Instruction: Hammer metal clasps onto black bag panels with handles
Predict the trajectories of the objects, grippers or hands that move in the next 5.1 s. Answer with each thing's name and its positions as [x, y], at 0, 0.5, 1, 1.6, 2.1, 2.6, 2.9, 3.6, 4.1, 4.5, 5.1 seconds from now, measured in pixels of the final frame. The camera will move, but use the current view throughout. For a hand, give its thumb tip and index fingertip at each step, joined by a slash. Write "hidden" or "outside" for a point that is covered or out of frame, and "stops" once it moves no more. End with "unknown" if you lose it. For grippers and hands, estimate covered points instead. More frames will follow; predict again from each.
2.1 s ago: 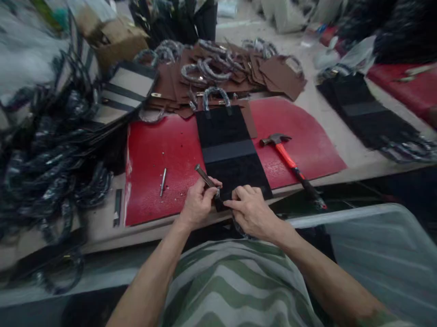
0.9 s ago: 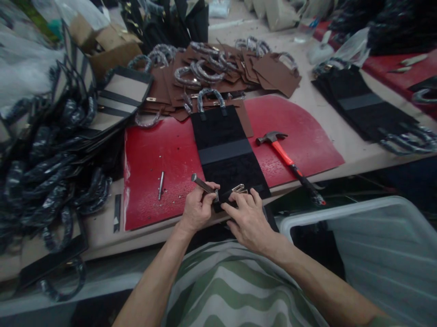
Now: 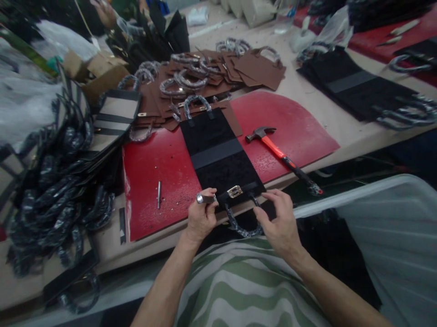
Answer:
claw hammer with orange and black handle: [279, 154] [279, 154] [279, 153] [288, 137] [280, 154] [276, 163] stops
two-pronged metal punch: [206, 199] [206, 185] [203, 187] [208, 183] [209, 184] [209, 184] [207, 187] [195, 192] [200, 174] stops
black bag panel with handles: [216, 153] [216, 153] [216, 153] [216, 153] [216, 153] [216, 153] [216, 153] [203, 149] stops
left hand: [214, 201]/[216, 199] [210, 190]/[213, 183] [210, 191]/[212, 184] [211, 191]/[214, 182] [212, 191]/[214, 186] [212, 192]/[214, 186] [212, 191]/[214, 185] [200, 194]/[202, 189] [212, 178]/[214, 174] [211, 179]/[213, 175] [214, 176]/[215, 174]
right hand: [258, 207]/[263, 196] [238, 185]/[241, 195] [279, 164]/[287, 159] [272, 156]/[277, 171] unknown

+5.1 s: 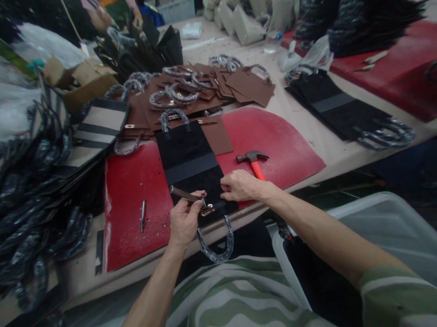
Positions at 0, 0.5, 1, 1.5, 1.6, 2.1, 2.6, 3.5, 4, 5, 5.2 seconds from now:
claw hammer with orange and black handle: [260, 175] [260, 175] [260, 175] [260, 175] [260, 175] [260, 175] [260, 175] [260, 175] [260, 175] [263, 187] [265, 185]
two-pronged metal punch: [186, 195] [203, 197] [207, 196] [215, 195] [217, 197] [220, 203] [213, 198] [210, 192] [214, 195] [224, 198] [226, 196]
left hand: [202, 198]/[203, 194] [216, 200]/[213, 196] [219, 201]/[216, 196] [221, 201]/[223, 195] [221, 201]/[224, 194] [224, 204]/[227, 196] [221, 202]/[224, 197] [218, 200]/[222, 194] [221, 200]/[224, 194] [226, 203]/[230, 195] [226, 203]/[231, 199]
right hand: [224, 195]/[227, 192] [226, 194]/[226, 192] [227, 192]/[227, 191] [227, 190]/[226, 190] [228, 190]/[226, 190] [255, 216]/[246, 215] [243, 218]/[231, 212] [244, 216]/[228, 209] [246, 216]/[229, 209] [268, 203]/[265, 191] [260, 189]/[259, 190]

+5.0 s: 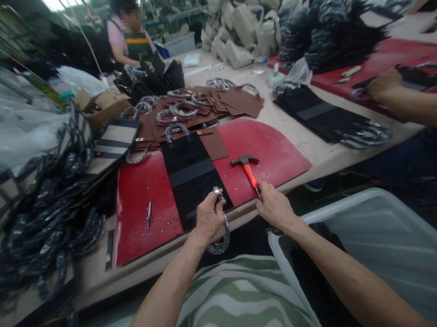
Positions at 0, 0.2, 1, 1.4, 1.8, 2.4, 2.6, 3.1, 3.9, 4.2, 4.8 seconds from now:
claw hammer with orange and black handle: [255, 186] [255, 184] [393, 161] [267, 186] [257, 177] stops
two-pronged metal punch: [218, 193] [220, 191] [222, 193] [223, 192] [219, 193] [130, 196] [133, 201] [133, 207] stops
left hand: [221, 200]/[224, 193] [222, 200]/[225, 196] [221, 201]/[225, 198] [222, 201]/[225, 196] [220, 199]/[224, 195] [139, 202]/[136, 208] [134, 209]/[130, 215] [193, 216]/[195, 216] [184, 227]/[195, 218] [166, 223]/[173, 215] [112, 233]/[111, 235]
right hand: [259, 200]/[257, 189] [250, 186]/[249, 187] [317, 186]/[301, 199] [265, 185]/[270, 196] [226, 216]/[229, 215] [230, 204]/[227, 202] [224, 203]/[220, 199] [222, 203]/[219, 204] [221, 207]/[217, 210] [213, 209]/[210, 203] [212, 208]/[210, 202]

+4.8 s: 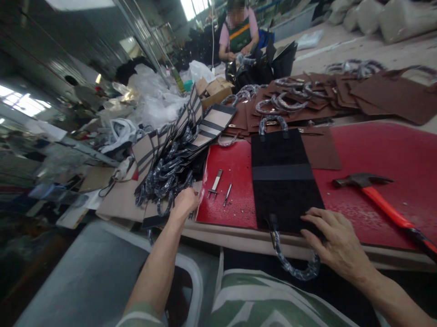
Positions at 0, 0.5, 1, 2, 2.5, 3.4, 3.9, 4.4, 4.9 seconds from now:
claw hammer with orange and black handle: [396, 218] [396, 218] [396, 218] [396, 218] [396, 218] [393, 241] outside hidden [383, 261]
flat dark steel chisel: hidden hidden [216, 192] [274, 208] [282, 213] [286, 214] [288, 216] stops
left hand: [198, 198]/[197, 199] [197, 206]/[194, 207] [220, 193]/[212, 190] [277, 211]/[274, 207] [284, 217]/[285, 214] [287, 219]/[291, 216] stops
right hand: [305, 229]/[303, 220] [308, 233]/[304, 223] [308, 234]/[304, 224] [308, 233]/[304, 223] [307, 234]/[304, 223] [383, 240]/[388, 238] [426, 244]/[418, 261] unknown

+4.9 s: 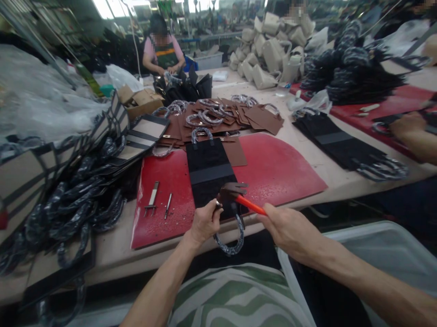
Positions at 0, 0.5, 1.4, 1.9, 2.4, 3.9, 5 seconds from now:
claw hammer with orange and black handle: [265, 213] [262, 185] [264, 189] stops
flat dark steel chisel: [218, 203] [214, 208] [217, 217] [211, 206] [214, 208] [207, 203] [217, 203]
left hand: [218, 209]/[222, 204] [220, 210]/[220, 205] [219, 214]/[222, 211] [217, 207]/[218, 204] [218, 209]/[220, 206] [211, 204]/[212, 202] [221, 205]/[224, 202]
right hand: [258, 215]/[265, 223] [246, 197]/[248, 188] [229, 214]/[230, 193] [229, 214]/[230, 193] [229, 215]/[230, 193] [233, 213]/[223, 208] [234, 214]/[228, 211]

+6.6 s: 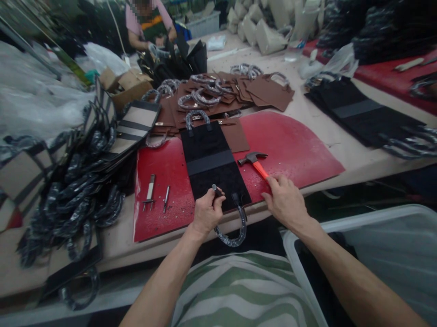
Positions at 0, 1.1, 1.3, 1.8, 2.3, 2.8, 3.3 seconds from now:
claw hammer with orange and black handle: [268, 180] [262, 189] [262, 189] [262, 189] [262, 189] [265, 200] [294, 182]
flat dark steel chisel: [217, 190] [214, 183] [214, 182] [215, 182] [218, 191] stops
right hand: [265, 192]/[267, 182] [235, 206]/[224, 202] [236, 207]/[224, 204] [236, 208]/[223, 203] [239, 211]/[228, 205] [264, 205]/[264, 197] [269, 189]/[275, 197]

